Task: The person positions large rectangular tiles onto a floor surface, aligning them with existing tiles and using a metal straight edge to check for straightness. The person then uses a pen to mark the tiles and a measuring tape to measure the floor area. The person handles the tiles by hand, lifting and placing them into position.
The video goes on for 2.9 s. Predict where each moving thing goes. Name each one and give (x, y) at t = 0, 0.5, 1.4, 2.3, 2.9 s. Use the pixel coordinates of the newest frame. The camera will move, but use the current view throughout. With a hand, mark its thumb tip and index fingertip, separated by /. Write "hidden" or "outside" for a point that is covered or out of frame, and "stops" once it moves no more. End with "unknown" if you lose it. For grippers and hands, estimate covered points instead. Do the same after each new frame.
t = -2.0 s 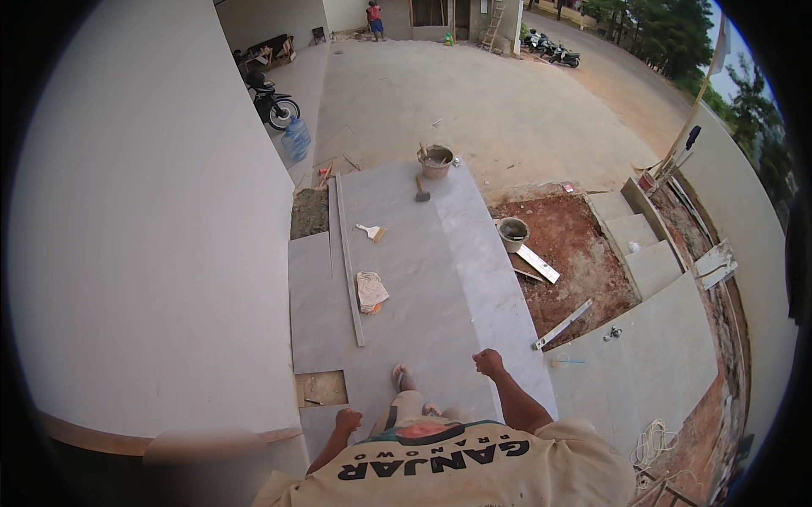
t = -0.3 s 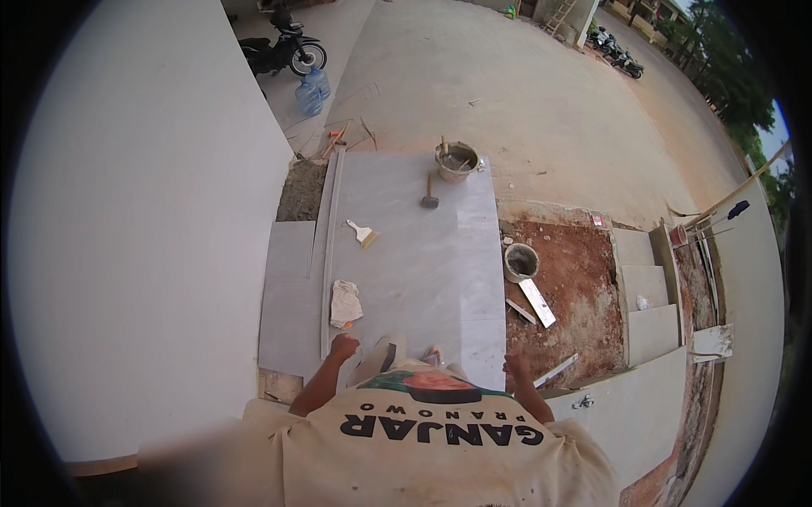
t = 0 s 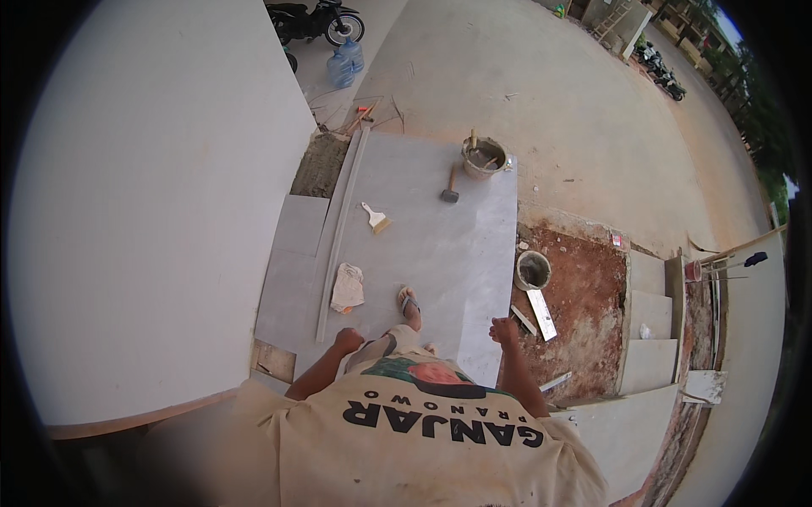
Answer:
left hand: (360, 343)/(359, 342) (355, 276)/(352, 281) (363, 237)/(361, 239) (335, 115)/(333, 120) (275, 1)/outside
right hand: (494, 321)/(494, 325) (516, 306)/(517, 310) (499, 224)/(503, 229) (456, 125)/(458, 128) (427, 104)/(429, 106)

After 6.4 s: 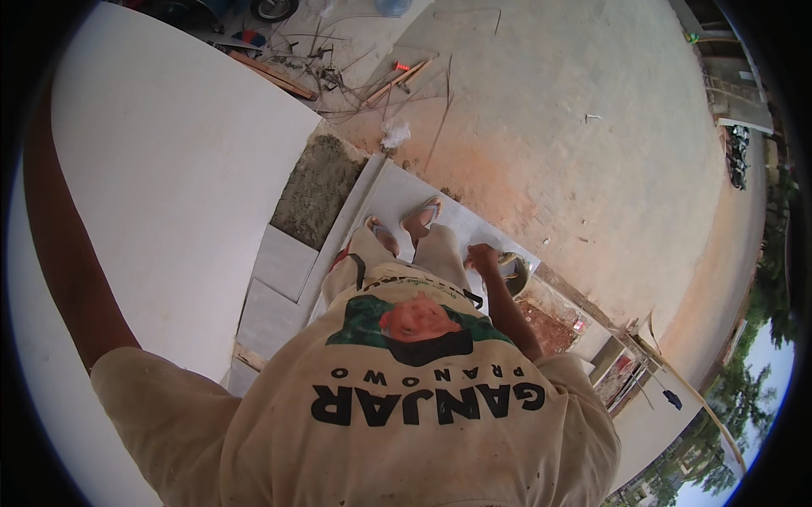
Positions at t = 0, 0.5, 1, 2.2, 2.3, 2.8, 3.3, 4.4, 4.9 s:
blue and white pen: hidden hidden hidden hidden hidden hidden hidden (364, 66) (399, 19)
right hand: (469, 247)/(470, 251) (496, 237)/(494, 242) (533, 255)/(529, 258) (509, 77)/(511, 79) (504, 53)/(508, 54) (461, 16)/(462, 17) (391, 28)/(392, 27) (367, 62)/(368, 62) (403, 21)/(400, 22)

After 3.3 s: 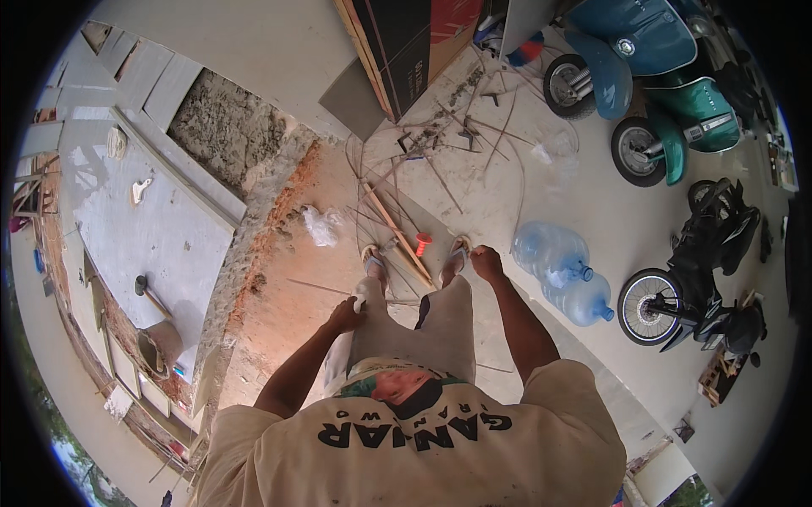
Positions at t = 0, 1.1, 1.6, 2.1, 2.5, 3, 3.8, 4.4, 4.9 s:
blue and white pen: hidden (437, 195) (497, 262) (456, 268) hidden hidden hidden (365, 338) (369, 308)
left hand: (366, 316)/(353, 298) (389, 318)/(362, 304) (376, 325)/(367, 312) (347, 348)/(339, 347) (386, 388)/(381, 385) (365, 406)/(359, 401) (373, 433)/(375, 433) (363, 432)/(364, 431) (371, 422)/(370, 422)
right hand: (472, 253)/(475, 254) (440, 201)/(442, 202) (493, 268)/(492, 262) (460, 277)/(454, 265) (505, 319)/(502, 315) (461, 307)/(461, 306) (404, 344)/(408, 345) (369, 349)/(376, 347) (382, 322)/(381, 317)

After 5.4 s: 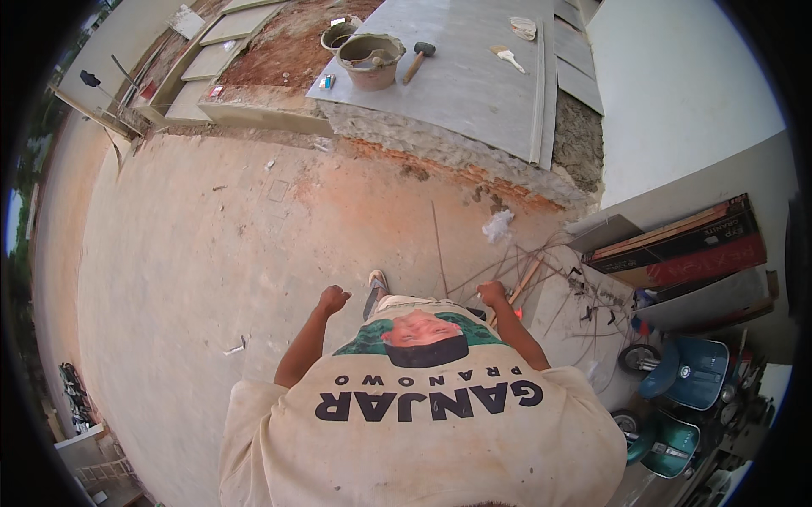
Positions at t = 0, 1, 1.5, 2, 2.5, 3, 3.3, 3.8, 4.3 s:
left hand: (351, 296)/(344, 299) (364, 294)/(356, 296) (362, 306)/(358, 307) (365, 300)/(363, 301) (366, 302)/(364, 303) (362, 300)/(360, 301) (361, 301)/(358, 302) (360, 307)/(356, 310) (377, 312)/(374, 308)
right hand: (477, 289)/(481, 293) (488, 287)/(491, 290) (488, 297)/(487, 297) (491, 293)/(493, 297) (494, 293)/(495, 296) (490, 292)/(491, 295) (489, 295)/(489, 297) (488, 300)/(489, 298) (487, 289)/(486, 288)

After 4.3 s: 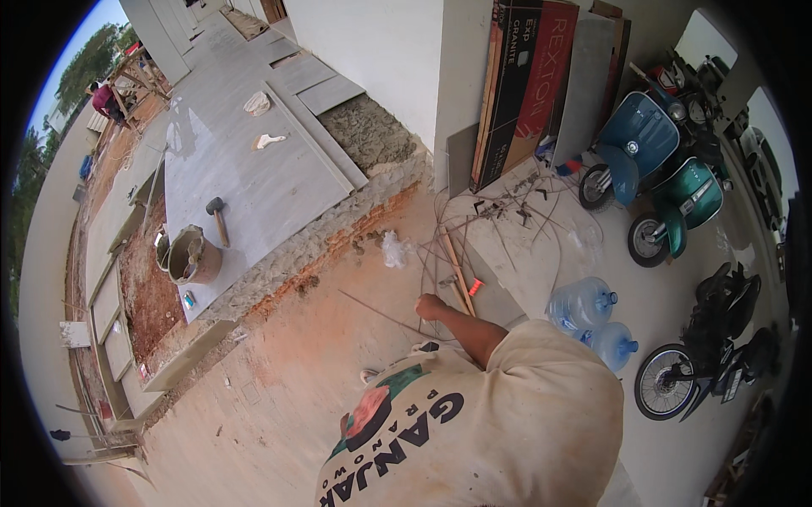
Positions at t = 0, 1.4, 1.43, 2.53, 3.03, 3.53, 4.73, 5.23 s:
blue and white pen: hidden (337, 314) (336, 314) (321, 315) (330, 300) (334, 252) (301, 177) (301, 177)
left hand: (376, 410)/(372, 409) (340, 329)/(347, 330) (339, 328)/(346, 329) (324, 319)/(329, 319) (329, 300)/(333, 301) (333, 253)/(338, 255) (331, 211)/(327, 216) (395, 213)/(391, 214)
right hand: (420, 310)/(420, 310) (345, 330)/(346, 317) (345, 329)/(345, 316) (353, 324)/(356, 314) (383, 322)/(387, 314) (412, 282)/(417, 276) (445, 315)/(447, 318) (504, 302)/(502, 306)

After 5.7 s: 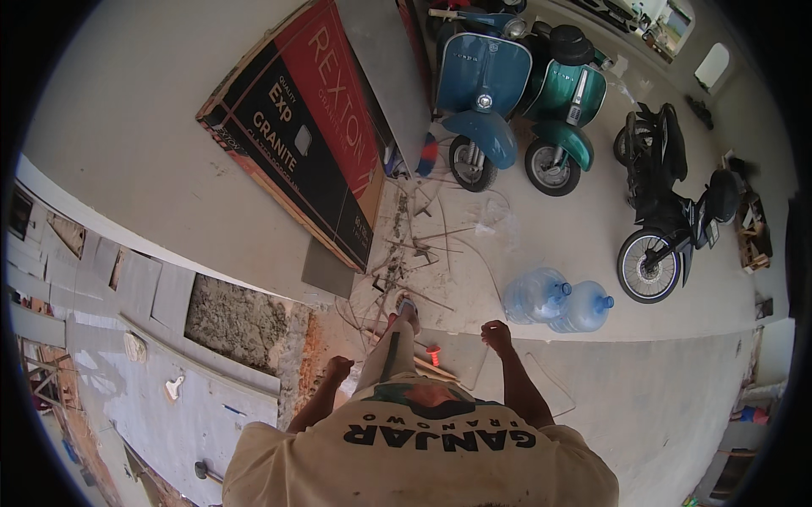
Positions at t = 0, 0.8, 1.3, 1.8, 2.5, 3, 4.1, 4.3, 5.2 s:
large gray rectangular tile: (387, 70) (387, 70) (387, 70) (387, 70) (370, 60) (359, 71) (371, 68) (375, 65) (393, 56)
left hand: (354, 361)/(349, 366) (396, 195)/(390, 199) (404, 168)/(402, 173) (380, 89)/(373, 92) (359, 44)/(338, 49) (348, 40)/(343, 44) (353, 31)/(355, 43) (359, 28)/(362, 42) (378, 30)/(375, 41)
right hand: (483, 326)/(485, 327) (519, 248)/(519, 250) (518, 151)/(519, 153) (462, 75)/(462, 80) outside outside outside outside outside

